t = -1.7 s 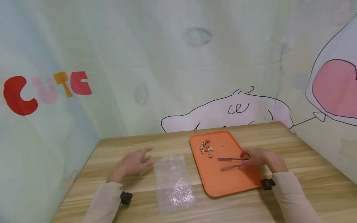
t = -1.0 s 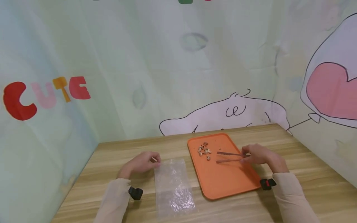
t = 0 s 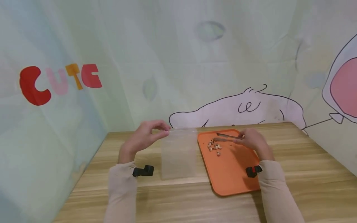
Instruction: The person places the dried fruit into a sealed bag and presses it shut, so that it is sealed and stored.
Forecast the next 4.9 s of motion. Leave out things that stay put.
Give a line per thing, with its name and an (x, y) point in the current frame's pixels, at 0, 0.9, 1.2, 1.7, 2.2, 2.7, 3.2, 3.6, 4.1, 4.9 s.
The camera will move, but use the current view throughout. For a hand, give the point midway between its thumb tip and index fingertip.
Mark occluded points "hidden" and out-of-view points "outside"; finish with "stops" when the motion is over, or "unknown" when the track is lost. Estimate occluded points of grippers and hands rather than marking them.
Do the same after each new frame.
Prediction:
clear plastic zip bag: (180, 154) (182, 156) (181, 156) (180, 156) (180, 156) (179, 156) (182, 154) (184, 157) (179, 142) (187, 155)
metal tongs: (235, 138) (233, 136) (223, 139) (220, 140) (222, 140) (220, 138) (220, 120) (211, 127) (228, 126) (230, 143)
dried fruit piece: (211, 141) (211, 141) (211, 141) (211, 141) (211, 141) (203, 140) (189, 120) (165, 148) (170, 169) (188, 180)
left hand: (163, 133) (164, 135) (163, 135) (161, 135) (162, 135) (163, 133) (167, 133) (167, 135) (164, 122) (166, 142)
right hand: (228, 141) (228, 138) (217, 141) (215, 142) (216, 142) (216, 140) (220, 125) (212, 131) (226, 132) (225, 144)

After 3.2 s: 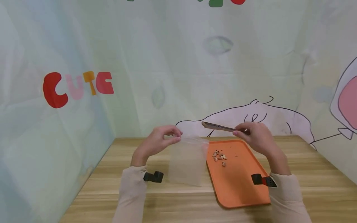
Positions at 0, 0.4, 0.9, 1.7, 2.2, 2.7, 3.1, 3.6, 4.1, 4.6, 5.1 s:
clear plastic zip bag: (187, 160) (190, 163) (185, 149) (193, 161) (191, 161) stops
metal tongs: (226, 129) (218, 135) (234, 135) (235, 152) (233, 130) (220, 134) (235, 137) (231, 152) (232, 149) (225, 128) (217, 133)
dried fruit piece: (204, 124) (191, 141) (181, 169) (198, 180) (193, 180) (194, 183) stops
dried fruit piece: (216, 152) (216, 152) (216, 152) (218, 152) (211, 127) (192, 143) (181, 181) stops
dried fruit piece: (214, 155) (214, 155) (214, 155) (214, 155) (214, 155) (214, 155) (214, 155) (214, 155) (215, 151) (200, 126) (190, 137)
left hand: (174, 139) (174, 141) (172, 128) (173, 148) stops
right hand: (226, 133) (218, 139) (232, 141) (231, 153) (233, 135) (220, 138) (232, 141) (228, 153) (229, 151) (225, 132) (217, 137)

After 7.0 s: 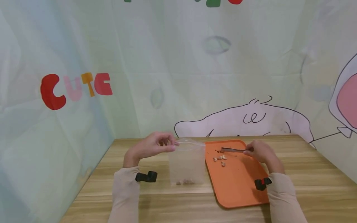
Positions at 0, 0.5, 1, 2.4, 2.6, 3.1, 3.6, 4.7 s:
metal tongs: (239, 151) (239, 152) (232, 134) (236, 149) (233, 156) (231, 147) (212, 136) (242, 157)
dried fruit piece: (222, 151) (223, 151) (212, 132) hidden hidden hidden hidden hidden
dried fruit piece: (215, 159) (215, 159) (215, 159) (215, 159) (215, 159) (213, 147) (187, 138) hidden
right hand: (236, 153) (236, 154) (231, 138) (233, 151) (231, 157) (229, 148) (214, 140) (240, 159)

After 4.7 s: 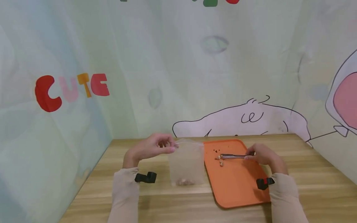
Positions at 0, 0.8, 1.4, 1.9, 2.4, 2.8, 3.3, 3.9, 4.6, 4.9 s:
metal tongs: (239, 157) (213, 136) (216, 134) (237, 152) (235, 147) (220, 135) (214, 137) (242, 150) (239, 157) (235, 135)
dried fruit piece: (221, 157) (187, 137) hidden hidden hidden hidden hidden hidden hidden hidden
dried fruit piece: (218, 159) (218, 159) (218, 159) (218, 159) (218, 145) (197, 133) (191, 156) hidden hidden hidden
dried fruit piece: (221, 164) (221, 164) (221, 164) (221, 164) (221, 164) (221, 164) (221, 164) (221, 164) (221, 160) (211, 133)
right hand: (237, 159) (212, 139) (216, 138) (235, 154) (233, 148) (221, 137) (215, 139) (240, 153) (238, 157) (235, 139)

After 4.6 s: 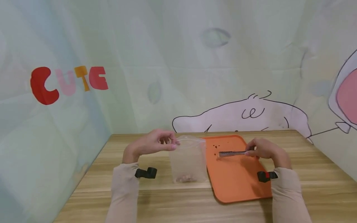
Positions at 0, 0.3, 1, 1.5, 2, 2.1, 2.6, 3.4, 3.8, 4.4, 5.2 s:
clear plastic zip bag: (189, 160) (189, 160) (190, 160) (189, 160) (190, 161) (190, 160) (187, 161) (193, 156) (189, 157) (196, 155) (191, 159)
metal tongs: (239, 153) (235, 130) (217, 134) (242, 153) (253, 161) stops
dried fruit piece: (220, 155) (211, 129) hidden hidden hidden hidden hidden hidden hidden hidden hidden
left hand: (169, 147) (169, 147) (170, 147) (169, 148) (170, 147) (171, 146) (179, 144) (178, 138) (182, 137) (185, 137) (184, 140)
right hand: (238, 153) (235, 135) (220, 135) (239, 155) (235, 150) (223, 142) (190, 149) (194, 135) (193, 137) (193, 138) (191, 140)

